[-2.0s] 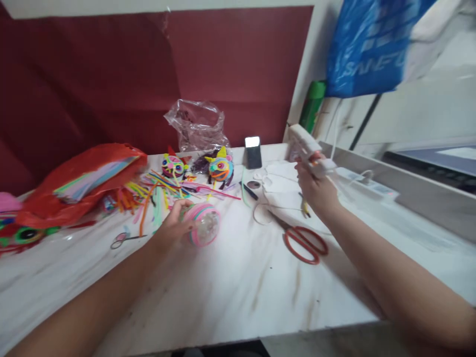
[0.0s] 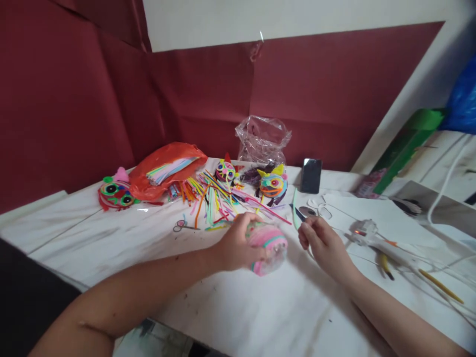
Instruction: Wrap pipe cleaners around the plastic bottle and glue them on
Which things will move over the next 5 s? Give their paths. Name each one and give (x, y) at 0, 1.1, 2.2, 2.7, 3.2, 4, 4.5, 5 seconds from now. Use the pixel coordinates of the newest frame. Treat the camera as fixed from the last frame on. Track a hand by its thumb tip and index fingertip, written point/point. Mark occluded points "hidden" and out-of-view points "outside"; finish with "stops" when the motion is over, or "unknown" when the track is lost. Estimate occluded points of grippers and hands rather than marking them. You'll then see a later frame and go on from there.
clear plastic bottle wrapped in pipe cleaners: hidden (231, 239) (229, 235) (230, 234) (227, 232) (245, 239) stops
right hand: (302, 222)/(306, 233) (247, 190)/(248, 193) (276, 189)/(276, 195) (278, 196)/(280, 198) (280, 179)/(271, 177) (265, 234)/(260, 239) (265, 237)/(261, 242) (264, 238)/(259, 243)

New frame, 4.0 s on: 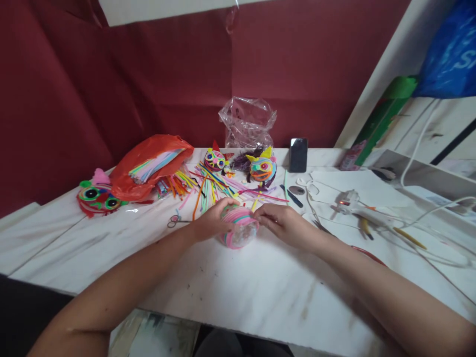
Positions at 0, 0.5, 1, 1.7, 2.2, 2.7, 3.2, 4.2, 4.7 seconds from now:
left hand: (240, 230)/(239, 208) (238, 229)/(237, 208) (240, 228)/(239, 209) (239, 229)/(239, 211) (242, 219)/(240, 211) (240, 223)/(236, 210) (239, 222)/(234, 206) (226, 206)/(232, 209) (221, 204)/(229, 211)
right hand: (257, 218)/(253, 224) (257, 221)/(254, 227) (257, 222)/(252, 227) (254, 225)/(255, 230) (254, 224)/(255, 229) (258, 222)/(256, 225) (256, 221)/(258, 225) (254, 225)/(256, 230) (254, 229)/(256, 232)

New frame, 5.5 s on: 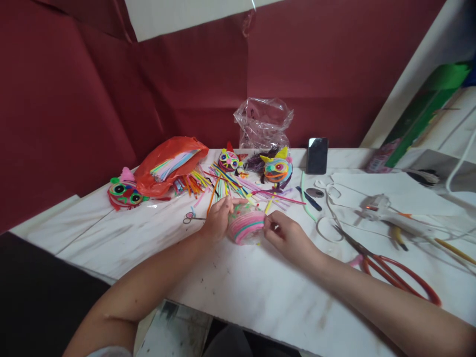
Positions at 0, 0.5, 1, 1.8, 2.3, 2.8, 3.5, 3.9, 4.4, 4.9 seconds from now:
long pink pipe cleaner: (354, 261) (355, 260) (354, 258) (350, 254) (351, 254) (348, 250) (352, 254) (354, 256) (328, 186) (275, 201)
left hand: (234, 199)/(231, 212) (240, 204)/(238, 200) (248, 218)/(250, 203) (251, 221)/(247, 204) (254, 224)/(248, 204) (253, 225)/(247, 205) (251, 223)/(245, 204) (254, 224)/(246, 205) (253, 223)/(246, 205) (251, 214)/(243, 206)
right hand: (268, 230)/(268, 232) (269, 229)/(269, 231) (269, 224)/(268, 227) (267, 223)/(268, 225) (269, 219)/(270, 224) (271, 223)/(268, 224) (270, 223)/(267, 227) (267, 220)/(270, 225) (279, 205)/(274, 207) (279, 210)/(269, 209)

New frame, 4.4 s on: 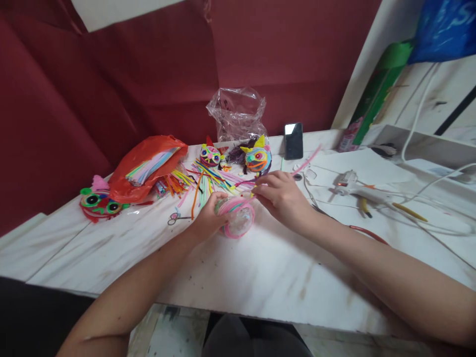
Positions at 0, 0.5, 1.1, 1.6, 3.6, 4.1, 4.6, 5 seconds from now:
clear plastic bottle wrapped in pipe cleaners: (237, 216) (237, 214) (235, 217) (234, 218) (227, 208) stops
white hot glue gun: (355, 188) (355, 188) (355, 188) (355, 188) (354, 185) (374, 164) (328, 191) (275, 205)
long pink pipe cleaner: (297, 171) (251, 191) (277, 181) (281, 187) (259, 171) (264, 171) (258, 173) (263, 177)
left hand: (235, 215)/(227, 199) (231, 207)/(224, 200) (233, 209)/(226, 200) (232, 212)/(227, 200) (222, 199)/(218, 192) (221, 202)/(220, 197) stops
right hand: (255, 194)/(252, 197) (255, 199)/(246, 200) (250, 213)/(234, 211) (250, 213)/(238, 215) (364, 187)/(363, 185) (365, 180)/(374, 183) (321, 201)/(309, 204) (274, 218)/(266, 225)

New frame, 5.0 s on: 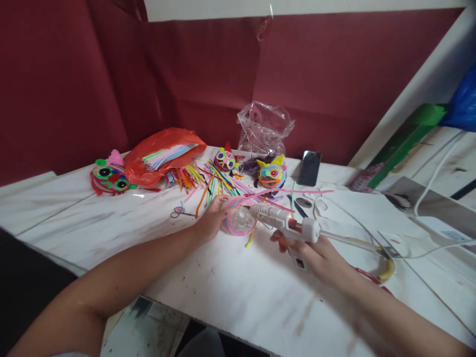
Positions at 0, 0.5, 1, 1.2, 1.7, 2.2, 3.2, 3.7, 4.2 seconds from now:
white hot glue gun: (286, 224) (283, 223) (282, 224) (283, 224) (281, 225) (281, 223) (286, 223) (455, 161) hidden
right hand: (286, 237)/(275, 242) (283, 237)/(273, 243) (284, 240)/(275, 247) (284, 240)/(277, 247) (284, 240)/(277, 248) (284, 239)/(276, 248) (288, 237)/(279, 246) (419, 176)/(405, 177) unknown

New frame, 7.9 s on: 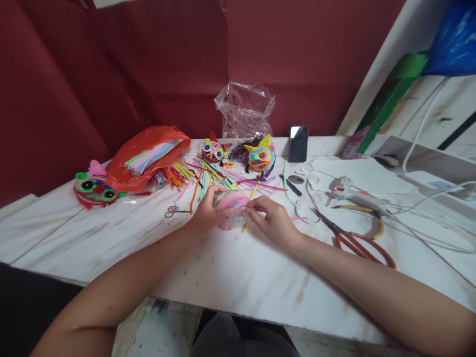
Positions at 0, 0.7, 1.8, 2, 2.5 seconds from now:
long pink pipe cleaner: (297, 218) (295, 213) (273, 183) (292, 190) (303, 214)
right hand: (248, 209)/(248, 212) (249, 211)/(246, 212) (253, 204)/(246, 203) (251, 203)/(248, 202) (251, 209)/(249, 211)

